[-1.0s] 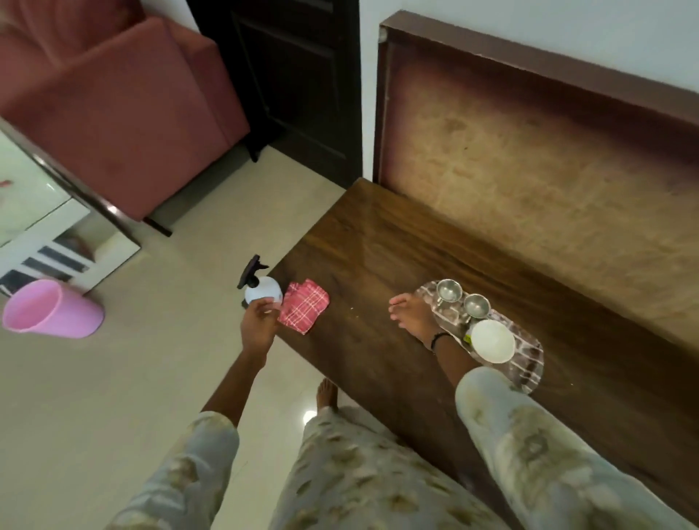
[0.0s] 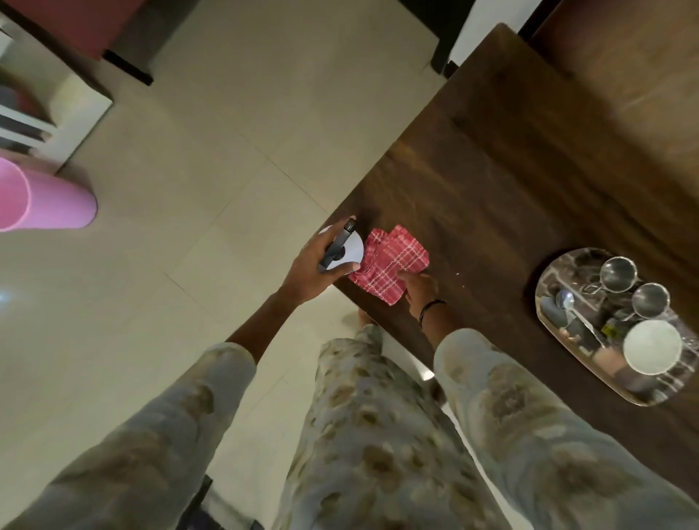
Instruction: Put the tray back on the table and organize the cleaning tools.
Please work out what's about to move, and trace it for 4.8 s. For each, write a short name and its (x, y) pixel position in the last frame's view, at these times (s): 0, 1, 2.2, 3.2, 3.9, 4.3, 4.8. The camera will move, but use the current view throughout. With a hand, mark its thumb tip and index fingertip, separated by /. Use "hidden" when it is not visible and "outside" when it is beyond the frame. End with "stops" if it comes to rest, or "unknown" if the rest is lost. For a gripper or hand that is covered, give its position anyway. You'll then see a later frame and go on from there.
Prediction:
white spray bottle with black trigger: (342, 249) (539, 450) outside outside outside outside outside
red checkered cloth: (390, 263) (595, 413) outside outside outside outside outside
left hand: (362, 263)/(351, 221) (530, 383)/(534, 340) outside outside outside outside outside
right hand: (391, 273)/(405, 278) (588, 396)/(578, 370) outside outside outside outside outside

